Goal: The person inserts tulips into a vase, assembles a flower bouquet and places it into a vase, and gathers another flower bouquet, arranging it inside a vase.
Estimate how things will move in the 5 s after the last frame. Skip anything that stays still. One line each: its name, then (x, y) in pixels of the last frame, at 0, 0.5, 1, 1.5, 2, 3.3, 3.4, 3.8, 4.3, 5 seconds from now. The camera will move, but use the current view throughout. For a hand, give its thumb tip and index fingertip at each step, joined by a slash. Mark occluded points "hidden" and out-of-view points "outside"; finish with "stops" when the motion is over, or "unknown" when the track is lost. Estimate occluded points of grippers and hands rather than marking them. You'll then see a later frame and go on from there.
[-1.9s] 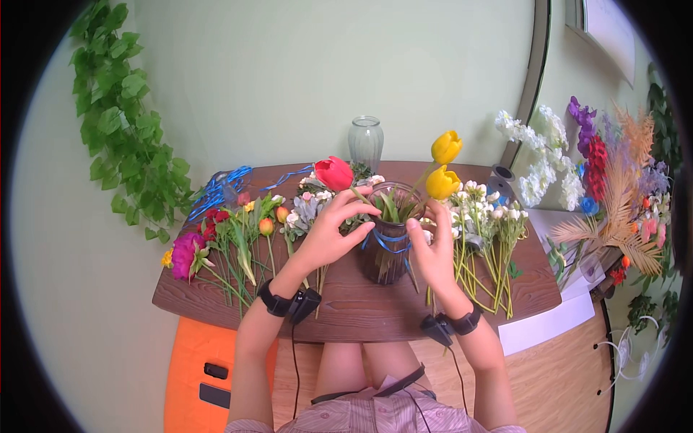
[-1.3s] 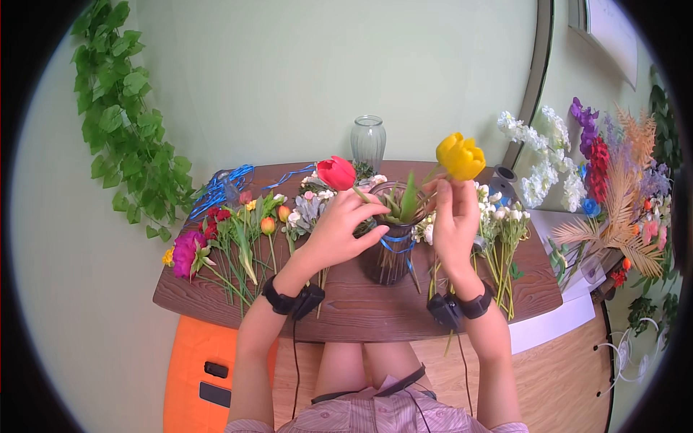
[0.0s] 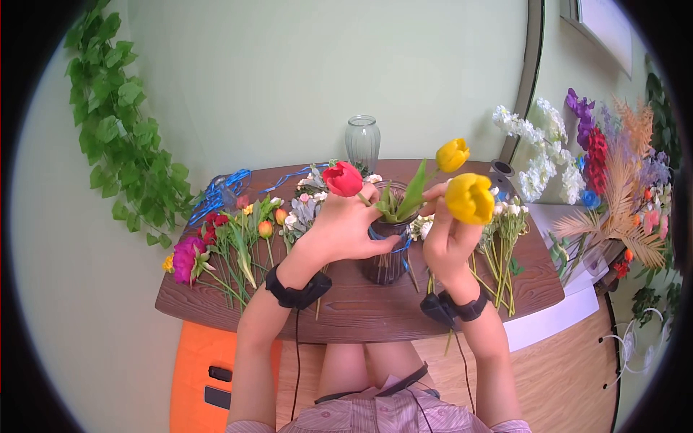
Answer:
red tulip: (343, 180) (340, 182) (344, 195) (338, 202) (332, 203) (361, 185) (354, 181) (352, 182) (343, 179) (341, 178)
yellow tulip: (470, 199) (520, 262) (463, 298) (456, 267) (451, 212) (456, 206) (455, 205) (456, 196) (446, 184) (444, 199)
left hand: (391, 239)/(383, 216) (390, 237)/(383, 209) (382, 236)/(382, 214) (384, 232)/(379, 218) (383, 235)/(374, 224) (379, 231)/(375, 216) (375, 227)/(372, 211) (370, 228)/(377, 205) (369, 227)/(373, 200) (369, 226)/(374, 200)
right hand: (443, 202)/(438, 196) (481, 234)/(483, 216) (445, 243)/(446, 244) (420, 240)/(432, 233) (424, 216)/(418, 214) (413, 213)/(413, 203) (413, 214)/(413, 204) (409, 213)/(406, 211) (405, 212)/(404, 211) (402, 217)/(401, 215)

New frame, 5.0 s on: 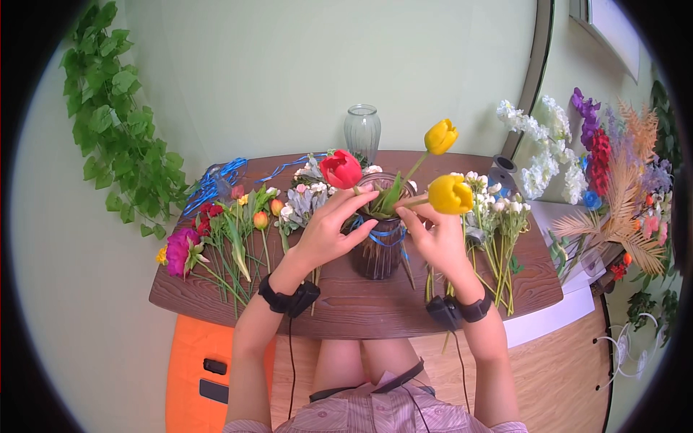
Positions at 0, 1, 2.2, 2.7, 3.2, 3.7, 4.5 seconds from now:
red tulip: (341, 170) (338, 177) (345, 179) (338, 178) (311, 161) (327, 143) (352, 133)
yellow tulip: (449, 195) (460, 202) (467, 203) (459, 205) (372, 221) (326, 200) (299, 179)
yellow tulip: (440, 137) (440, 137) (442, 138) (444, 140) (449, 167) (448, 180) (424, 203)
orange tulip: (276, 207) (276, 207) (276, 207) (217, 136) (159, 161) (176, 176) (270, 209)
left hand: (370, 221)/(375, 193) (344, 223)/(349, 216) (290, 242)/(278, 242) (249, 184)/(250, 183) (232, 187)/(240, 175) (252, 216)/(261, 201) (334, 282)/(348, 269)
right hand: (405, 213)/(403, 210) (398, 230)/(419, 185) (377, 231)/(385, 211) (375, 231)/(387, 211) (361, 234)/(386, 205) (365, 228)/(409, 201) (368, 236)/(411, 211)

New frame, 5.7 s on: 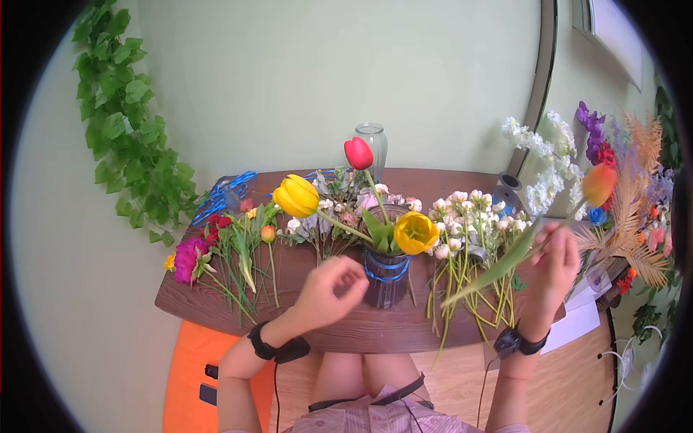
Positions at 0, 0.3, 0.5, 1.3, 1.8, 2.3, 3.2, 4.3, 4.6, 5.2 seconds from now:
orange tulip: (598, 185) (600, 140) (570, 112) (447, 98) (438, 117) (432, 125) (400, 98) (456, 138) (437, 141) (443, 140)
left hand: (363, 285)/(361, 275) (366, 251)/(362, 216) (378, 237)/(378, 208) (389, 232)/(391, 227) (389, 231)/(389, 229) (389, 229)/(390, 228) (389, 229)/(387, 229) (384, 230)/(385, 221) (354, 232)/(363, 202) (357, 208)/(353, 193)
right hand: (551, 232)/(539, 230) (560, 171)/(545, 158) (530, 151)/(514, 143) (436, 160)/(427, 156) (428, 177)/(421, 176) (423, 183)/(416, 187) (414, 158)/(407, 159) (422, 197)/(419, 189) (418, 207)/(419, 195) (413, 218)/(411, 206)

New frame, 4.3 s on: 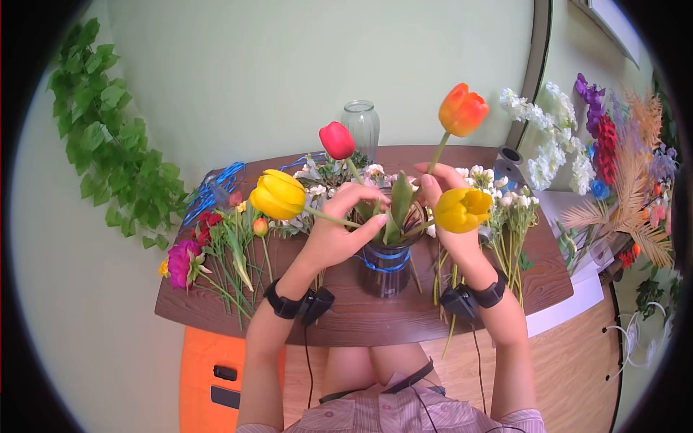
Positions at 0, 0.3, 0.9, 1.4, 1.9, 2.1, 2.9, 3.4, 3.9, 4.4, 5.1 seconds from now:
orange tulip: (462, 111) (440, 115) stops
dusky pink tulip: (236, 199) (236, 199) (236, 199) (236, 199) (236, 199) (233, 202) (215, 184) (126, 165) (480, 281) (612, 204) hidden
left hand: (383, 219)/(383, 208) (350, 224)/(358, 190) (352, 195)/(345, 179) (259, 207)/(261, 194) (253, 245)/(254, 245) (241, 229)/(239, 227) (222, 228)/(216, 228) (185, 217)/(179, 212) (390, 321)/(391, 312) (349, 257)/(349, 243) (383, 246)/(384, 225)
right hand: (424, 180)/(420, 170) (420, 191)/(419, 177) (415, 203)/(411, 189) (444, 230)/(449, 196) (442, 261)/(443, 238) (449, 265)/(447, 247) (436, 269)/(431, 267) (421, 277)/(411, 277) (408, 326)/(403, 311) (549, 255)/(537, 249) (609, 212)/(592, 187)

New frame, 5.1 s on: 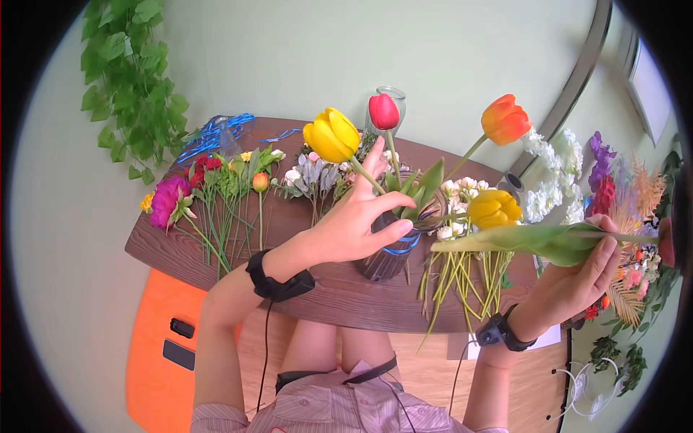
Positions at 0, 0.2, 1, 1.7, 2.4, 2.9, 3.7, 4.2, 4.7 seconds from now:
yellow tulip: (332, 136) (331, 129) (334, 126) (332, 121) (326, 123) stops
dusky pink tulip: (666, 240) (671, 218) (546, 57) (488, 76) (462, 148) (439, 145) (468, 143) (454, 159) (455, 146)
left hand: (408, 225)/(412, 207) (401, 220)/(411, 206) (402, 228)/(408, 203) (401, 228)/(407, 195) (399, 231)/(403, 192) (399, 231)/(404, 194) (390, 212)/(403, 190) (394, 213)/(401, 196) (389, 218)/(399, 203)
right hand: (612, 241)/(602, 220) (594, 218)/(584, 195) (483, 140)/(487, 129) (456, 157)/(462, 147) (440, 192)/(447, 200) (430, 208)/(437, 200) (437, 195)/(447, 199) (428, 206)/(439, 207) (430, 208)/(440, 184)

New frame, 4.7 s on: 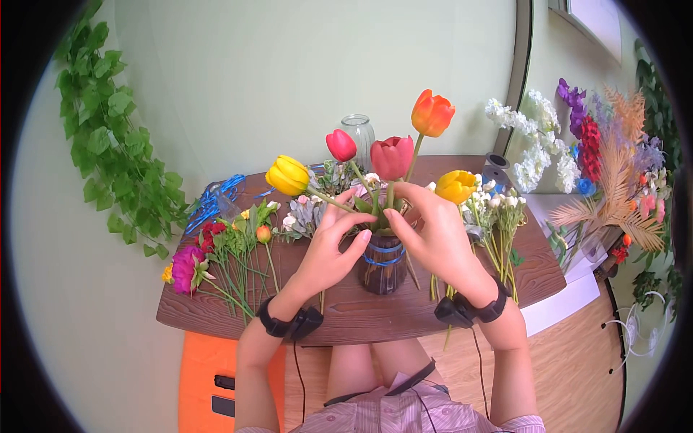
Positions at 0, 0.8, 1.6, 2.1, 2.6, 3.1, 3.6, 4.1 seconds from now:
red tulip: (341, 146) (341, 146) (341, 146) (341, 146) (341, 146) (341, 146) (358, 131) (401, 137)
yellow tulip: (288, 176) (288, 176) (288, 176) (288, 176) (288, 176) (287, 177) (297, 151) (336, 123)
yellow tulip: (455, 187) (455, 187) (455, 187) (455, 187) (455, 187) (450, 190) (434, 203) (366, 229)
orange tulip: (432, 114) (432, 114) (432, 114) (432, 114) (432, 114) (426, 115) (419, 120) (382, 135)
dusky pink tulip: (392, 158) (395, 158) (395, 158) (395, 158) (395, 158) (385, 160) (369, 154) (340, 152)
small orange tulip: (263, 234) (263, 234) (237, 204) (231, 224) (482, 285) (547, 221) (550, 170) (521, 134)
left hand: (367, 235)/(372, 220) (269, 250)/(261, 249) (253, 231)/(253, 236) (268, 257)/(262, 251) (420, 302)/(420, 291) (395, 248)/(353, 218) (398, 243)/(359, 203) (374, 253)/(367, 207)
right hand: (394, 216)/(398, 193) (450, 273)/(446, 278) (443, 284)/(438, 291) (425, 293)/(418, 287) (441, 298)/(438, 284) (516, 224)/(508, 214) (524, 170)/(513, 164) (494, 144)/(479, 143)

